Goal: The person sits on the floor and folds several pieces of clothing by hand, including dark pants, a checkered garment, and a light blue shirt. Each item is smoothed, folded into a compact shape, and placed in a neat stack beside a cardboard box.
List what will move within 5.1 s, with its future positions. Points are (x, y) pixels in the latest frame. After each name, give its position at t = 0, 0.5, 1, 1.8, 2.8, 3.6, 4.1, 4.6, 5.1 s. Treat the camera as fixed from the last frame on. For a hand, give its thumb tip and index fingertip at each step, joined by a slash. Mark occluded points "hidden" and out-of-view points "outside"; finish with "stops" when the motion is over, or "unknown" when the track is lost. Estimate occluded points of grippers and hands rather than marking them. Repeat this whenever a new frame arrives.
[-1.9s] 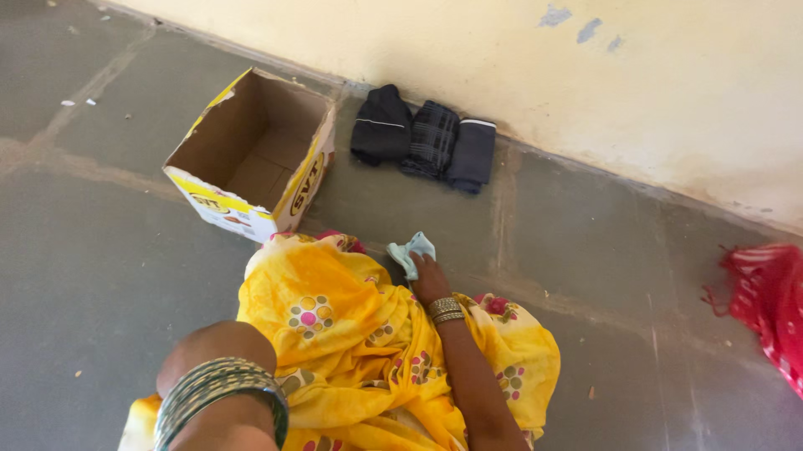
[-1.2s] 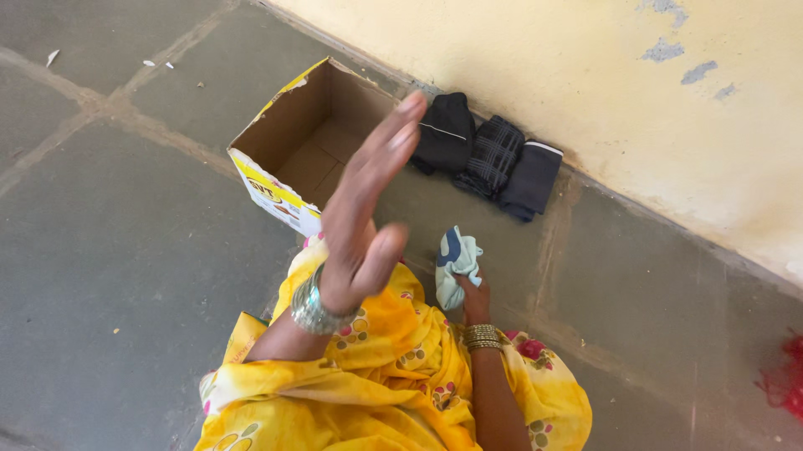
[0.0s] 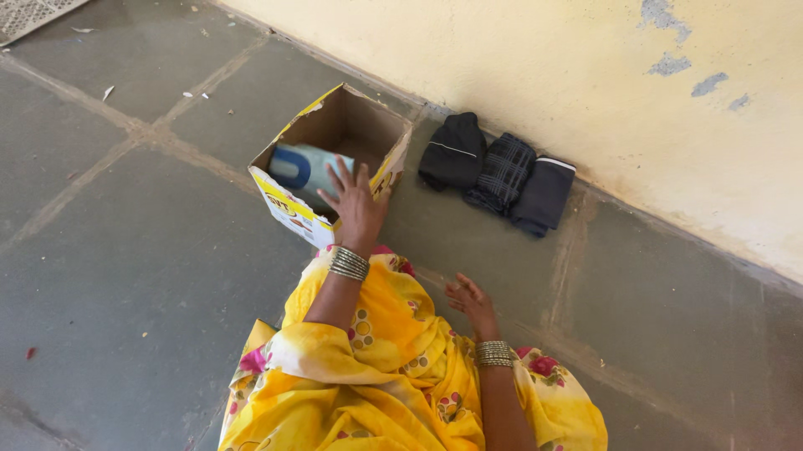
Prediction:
light blue shirt: (309, 170) (323, 191) stops
black garment with thin white piping: (453, 153) (453, 153) (453, 153) (453, 153) (399, 140) (271, 137) stops
left hand: (389, 194)/(367, 166) (453, 304)/(456, 289) (454, 305)/(453, 290) (465, 255)/(455, 221) (412, 183)/(395, 157) (299, 152)/(256, 134) (424, 187)/(413, 163) (468, 291)/(473, 273) (471, 254)/(468, 214)
right hand: (460, 286)/(458, 276) (481, 278)/(480, 271) (503, 242)/(509, 232) (451, 196)/(462, 184) (467, 287)/(465, 278) (446, 298)/(444, 287) (460, 283)/(462, 271) (497, 223)/(501, 207) (521, 199)/(520, 188)

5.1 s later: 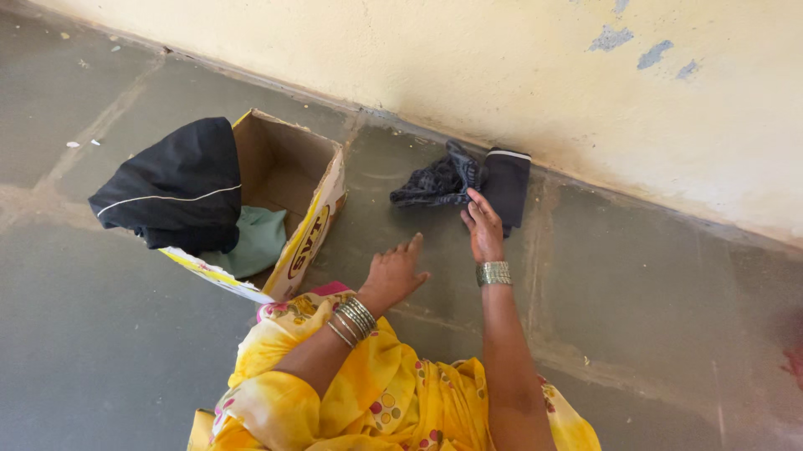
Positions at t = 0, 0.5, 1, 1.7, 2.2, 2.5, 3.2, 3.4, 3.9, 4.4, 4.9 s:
dark checkered pants: (442, 179) (432, 252) (408, 279) (223, 190) (197, 273) stops
navy pants with white stripes: (506, 188) (506, 188) (506, 188) (506, 188) (506, 188) (506, 188) (487, 189) (485, 192) (293, 176) (307, 226) (307, 226)
left hand: (426, 279)/(416, 235) (442, 287)/(436, 263) (383, 223)/(390, 247) (412, 273)/(403, 272) (416, 300)/(414, 292) (411, 305)/(412, 290) (419, 308)/(421, 288) (417, 307)/(418, 288) (418, 303)/(413, 289) (414, 304)/(413, 290) (409, 309)/(406, 293)
right hand: (471, 205)/(470, 192) (449, 254)/(442, 222) (430, 279)/(434, 254) (201, 276)/(205, 241) (321, 325)/(310, 311) (471, 227)/(475, 219) (499, 189)/(501, 196) (504, 160)/(504, 161) (367, 195)/(363, 187) (452, 308)/(450, 307) (395, 349)/(389, 335)

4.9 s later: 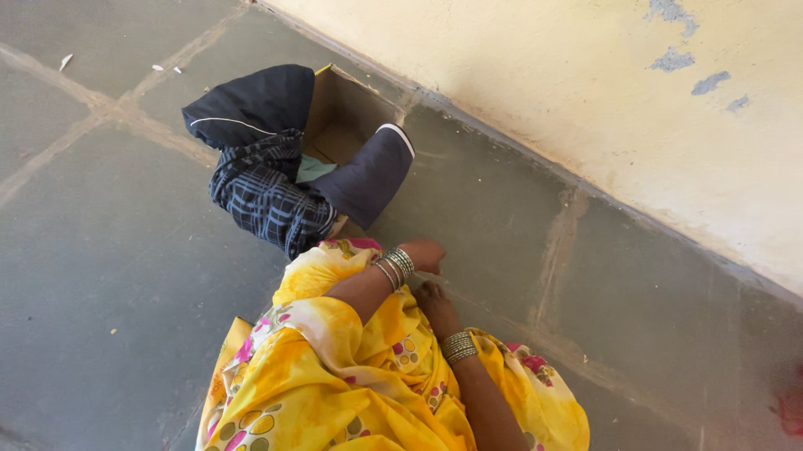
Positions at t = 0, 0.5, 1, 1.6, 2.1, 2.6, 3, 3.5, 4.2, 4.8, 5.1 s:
navy pants with white stripes: (368, 177) (368, 177) (368, 177) (368, 177) (368, 177) (368, 177) (372, 169) (387, 161) (484, 103) (619, 207) (548, 225)
left hand: (437, 274)/(435, 261) (432, 270)/(432, 257) (416, 246)/(412, 243) (409, 246)/(405, 243) (414, 242)/(412, 243) (403, 190)/(407, 159) (403, 186)/(406, 155) (382, 149)/(380, 144) (507, 20)/(509, 24) (629, 115)/(632, 124) (501, 138)/(510, 141)
right hand: (418, 306)/(414, 292) (412, 306)/(409, 284) (412, 308)/(410, 283) (414, 307)/(414, 280) (428, 304)/(427, 295) (426, 303)/(428, 291) (430, 302)/(432, 292) (432, 307)/(436, 298) (432, 304)/(436, 296) (533, 265)/(554, 248) (585, 275)/(606, 268)

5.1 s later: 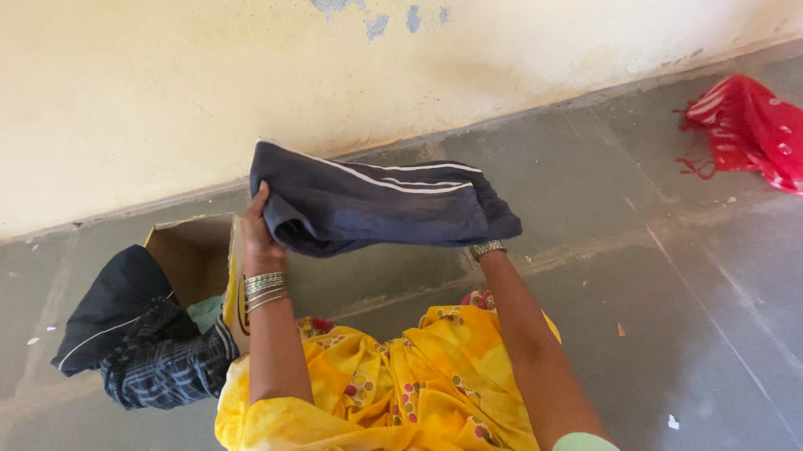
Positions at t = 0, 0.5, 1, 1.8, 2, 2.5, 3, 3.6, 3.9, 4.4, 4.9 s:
navy pants with white stripes: (380, 203) (387, 261) (382, 261) (371, 262) (375, 268) (384, 265) (362, 272) (354, 273) (361, 274) (312, 196) (312, 196)
left hand: (264, 186)/(283, 179) (302, 268)/(291, 269) (320, 272)/(310, 271) (322, 275)/(322, 281) (329, 272)/(324, 279) (356, 287)/(350, 286) (324, 270)/(327, 277) (330, 262)/(320, 258) (329, 258)/(317, 252) (307, 242)/(299, 240) (248, 261)/(228, 256)
right hand: (452, 208)/(465, 189) (485, 231)/(498, 230) (446, 251)/(472, 222) (357, 298)/(347, 274) (397, 265)/(398, 248) (411, 261)/(418, 247) (374, 267)/(360, 241) (353, 314)/(339, 296) (349, 343)/(332, 312) (327, 277)/(317, 262) (371, 326)/(363, 302)

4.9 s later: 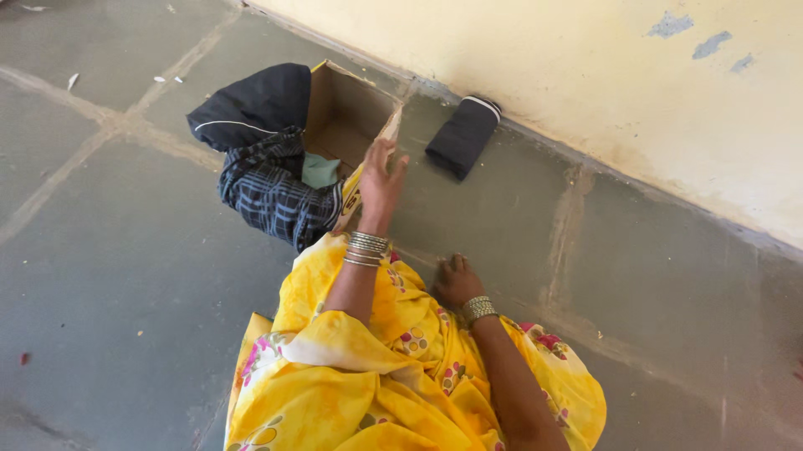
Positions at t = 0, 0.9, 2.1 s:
dark checkered pants: (276, 193) (271, 200) (464, 293)
left hand: (404, 160)/(392, 143) (258, 193)/(247, 186) (459, 234)/(468, 242)
right hand: (436, 285)/(442, 259) (441, 295)/(448, 271) (503, 284)/(488, 270)

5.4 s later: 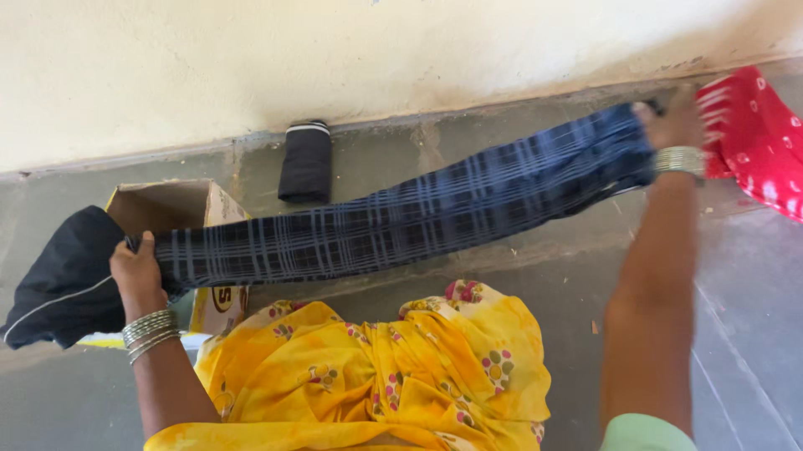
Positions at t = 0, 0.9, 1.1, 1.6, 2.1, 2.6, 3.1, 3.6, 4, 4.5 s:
dark checkered pants: (408, 219) (374, 240) (383, 235) (386, 237) (399, 233) (403, 232) (358, 245) (369, 247) (381, 240) (372, 241)
left hand: (149, 232)/(152, 241) (272, 187)/(277, 189) (348, 202)/(357, 195) (284, 228)/(286, 232) (314, 244)/(292, 247) (330, 250)/(322, 251) (298, 223)/(291, 213) (311, 223)/(312, 220) (309, 225)/(308, 224) (325, 230)/(324, 232)
right hand: (631, 106)/(673, 95) (380, 230)/(372, 226) (421, 206)/(400, 209) (415, 233)/(405, 211) (475, 203)/(477, 177) (458, 217)/(446, 196) (358, 260)/(365, 229) (381, 258)/(375, 225) (424, 231)/(430, 206) (404, 245)/(418, 235)

